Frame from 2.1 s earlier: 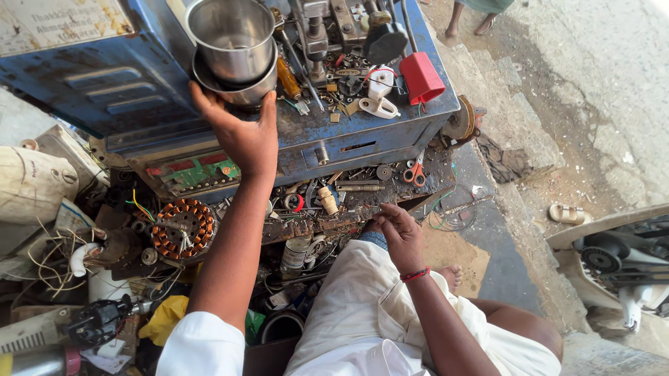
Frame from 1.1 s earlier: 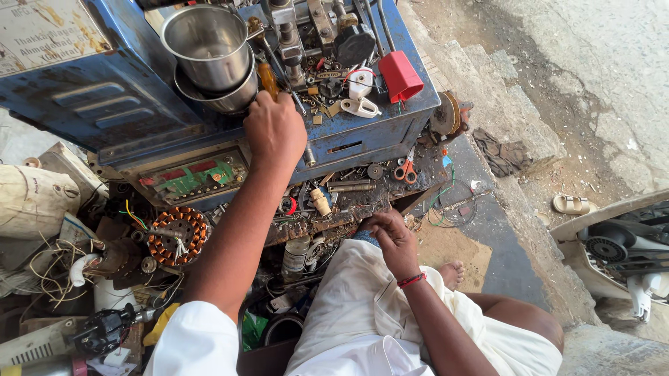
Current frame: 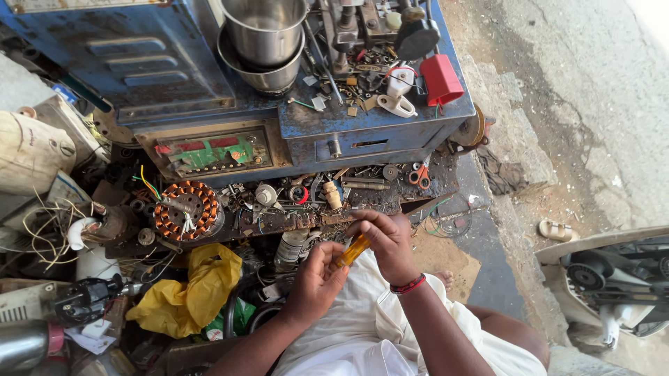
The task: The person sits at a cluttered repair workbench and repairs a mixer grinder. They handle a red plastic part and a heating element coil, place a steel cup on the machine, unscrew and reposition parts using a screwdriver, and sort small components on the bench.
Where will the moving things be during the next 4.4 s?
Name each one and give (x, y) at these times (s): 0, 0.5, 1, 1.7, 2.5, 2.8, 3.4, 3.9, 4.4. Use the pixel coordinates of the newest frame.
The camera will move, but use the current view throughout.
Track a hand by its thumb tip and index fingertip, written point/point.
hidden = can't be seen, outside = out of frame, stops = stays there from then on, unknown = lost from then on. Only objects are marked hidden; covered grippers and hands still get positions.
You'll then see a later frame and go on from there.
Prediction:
orange screwdriver handle: (353, 251) (330, 245) (312, 245) (305, 212) (244, 201) (236, 211) (242, 219) (282, 216) (279, 224)
steel screwdriver shaft: (326, 68) (326, 68) (330, 73) (354, 120) (299, 209) (291, 217) (291, 225) (309, 226) (333, 251)
left hand: (347, 268)/(345, 251) (329, 262)/(334, 256) (313, 262)/(317, 253) (324, 227)/(322, 221) (271, 196)/(271, 201) (264, 207)/(265, 209) (271, 216)/(270, 219) (306, 219)/(309, 219) (284, 213)/(305, 216)
right hand: (364, 224)/(353, 216) (354, 130)/(360, 122) (340, 103)/(353, 110) (386, 168)/(391, 172) (363, 229)/(365, 232) (376, 201)/(373, 199) (375, 189)/(372, 185) (340, 249)/(333, 249) (371, 279)/(367, 273)

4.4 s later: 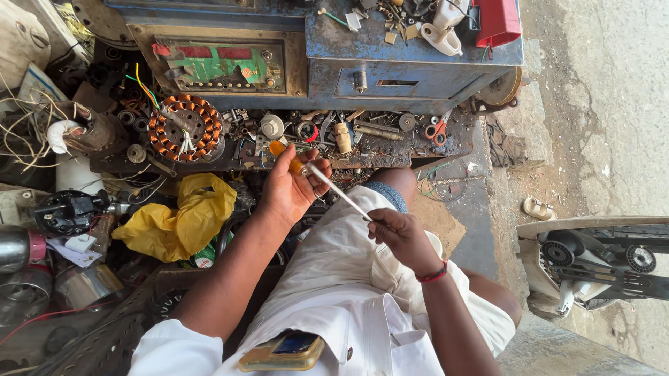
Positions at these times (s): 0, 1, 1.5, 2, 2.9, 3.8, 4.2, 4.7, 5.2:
orange screwdriver handle: (286, 158) (280, 154) (281, 153) (292, 154) (300, 159) (327, 164) (306, 148) stops
steel screwdriver shaft: (340, 192) (336, 197) (337, 200) (343, 203) (350, 205) (364, 210) (354, 205) (351, 206) (353, 200)
left hand: (290, 147)/(313, 154) (291, 148)/(307, 153) (295, 149)/(309, 154) (309, 153)/(323, 158) (321, 157)/(332, 162) (345, 168)/(359, 170) (314, 141)/(331, 150) (294, 134)/(322, 150) (299, 136)/(323, 153)
right hand: (371, 226)/(367, 220) (368, 228)/(370, 221) (367, 229)/(368, 224) (368, 231)/(367, 229) (365, 227)/(370, 224) (381, 233)/(372, 232) (375, 238)/(373, 237) (377, 246)/(376, 240) (380, 240)/(384, 233)

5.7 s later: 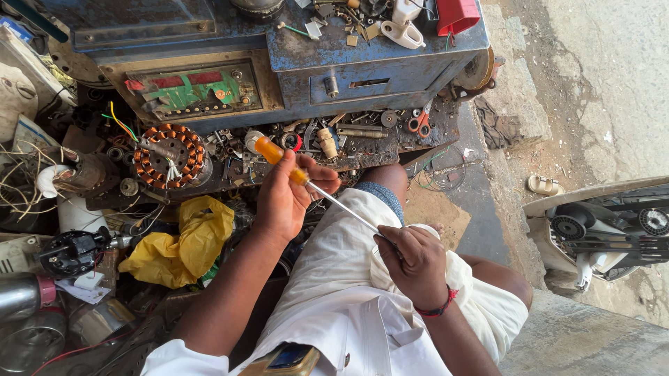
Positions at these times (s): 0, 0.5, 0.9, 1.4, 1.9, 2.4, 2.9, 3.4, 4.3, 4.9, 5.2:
orange screwdriver handle: (278, 159) (312, 184) (333, 199) (349, 206) (361, 219) (363, 229) (303, 183) (280, 175) (349, 228) (355, 229) (358, 225)
steel screwdriver shaft: (344, 208) (353, 219) (367, 228) (358, 214) (349, 196) (357, 224) (358, 217) (396, 234) (459, 197) (422, 195) (396, 172)
left hand: (284, 153)/(310, 163) (323, 184)/(342, 193) (353, 206)/(364, 209) (371, 218)/(378, 220) (382, 232)/(386, 220) (384, 242)/(385, 221) (314, 179)/(333, 181) (280, 163)/(306, 174) (362, 237)/(357, 230) (366, 240)/(360, 227) (366, 244)/(368, 242)
right hand: (377, 240)/(382, 233) (370, 240)/(374, 234) (373, 241)/(374, 240) (374, 238)/(371, 234) (379, 244)/(375, 220) (382, 242)/(376, 230) (385, 239)/(378, 229) (400, 238)/(393, 230) (404, 223)/(406, 213) (378, 223)/(374, 218) (381, 198)/(376, 196)

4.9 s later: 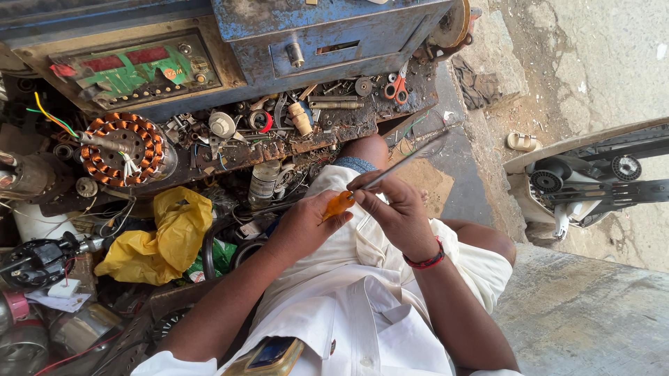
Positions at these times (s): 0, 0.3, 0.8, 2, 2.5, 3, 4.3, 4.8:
orange screwdriver handle: (338, 205) (340, 200) (340, 197) (347, 191) (346, 194) (353, 190) (342, 203) (291, 176)
steel screwdriver shaft: (402, 163) (374, 141) (366, 143) (370, 157) (384, 160) (380, 170) (401, 179) (416, 165)
left hand: (349, 215)/(342, 202) (350, 219)/(352, 217) (347, 211)/(352, 216) (353, 201)/(356, 209) (354, 210)/(356, 207) (359, 206)/(363, 194) (350, 219)/(356, 203) (303, 184)/(303, 183)
right hand: (359, 197)/(356, 192) (361, 170)/(355, 169) (362, 154)/(362, 160) (370, 164)/(369, 168) (383, 173)/(375, 172) (377, 186)/(373, 183) (450, 159)/(440, 155) (477, 148)/(470, 148)

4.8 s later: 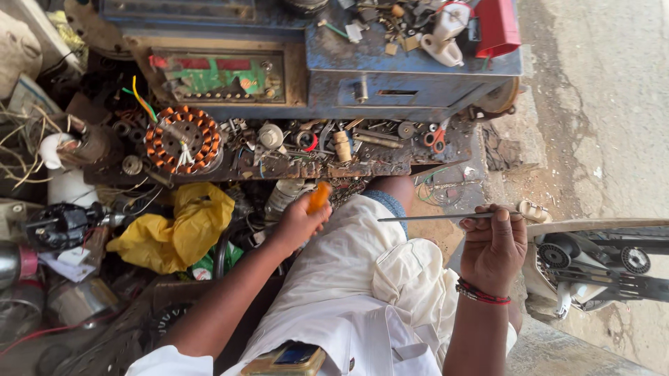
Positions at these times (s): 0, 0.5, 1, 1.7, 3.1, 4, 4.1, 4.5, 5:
orange screwdriver handle: (318, 198) (301, 180) (341, 119) (336, 106) (329, 215) (319, 207) (317, 204) (297, 208) (309, 198)
steel screwdriver shaft: (444, 216) (439, 208) (471, 234) (480, 256) (422, 207) (393, 191) (393, 189) (401, 161) (378, 155)
blue metal compartment door: (393, 91) (393, 91) (395, 93) (391, 99) (485, 142) stops
left hand: (328, 209)/(327, 207) (315, 191)/(312, 187) (363, 121)/(360, 113) (362, 112)/(363, 105) (352, 225)/(353, 229) (339, 213)/(338, 212) (336, 210)/(336, 205) (315, 213)/(315, 208) (329, 203)/(328, 196)
right hand: (507, 214)/(500, 212) (502, 210)/(492, 207) (533, 244)/(522, 238) (526, 269)/(516, 262) (470, 197)/(464, 194) (406, 192)/(400, 188) (410, 186)/(403, 185) (430, 168)/(425, 168) (406, 154)/(402, 153)

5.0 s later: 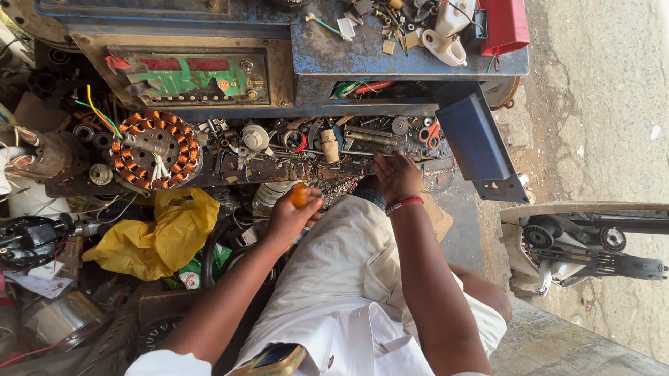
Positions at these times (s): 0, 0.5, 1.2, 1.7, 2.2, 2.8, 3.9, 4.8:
orange screwdriver handle: (299, 195) (301, 176) (289, 185) (284, 193) (285, 197) (284, 197) (286, 194) (297, 196)
beige cylindrical piece: (330, 146) (317, 142) (318, 141) (318, 141) (319, 140) (322, 134) (324, 142) (324, 142)
thin metal rod: (299, 149) (299, 149) (299, 149) (299, 149) (300, 154) (305, 153) (325, 161) (344, 198)
left hand: (319, 201)/(318, 193) (322, 179)/(316, 156) (310, 187)/(309, 177) (306, 197)/(305, 192) (306, 202)/(305, 198) (306, 200)/(305, 196) (308, 197)/(306, 188) (311, 199)/(308, 184)
right hand: (398, 147)/(394, 145) (368, 140)/(357, 145) (357, 153)/(354, 155) (327, 163)/(326, 153) (324, 156)/(330, 156) (329, 150)/(329, 151) (354, 168)/(356, 166) (368, 201)/(370, 198)

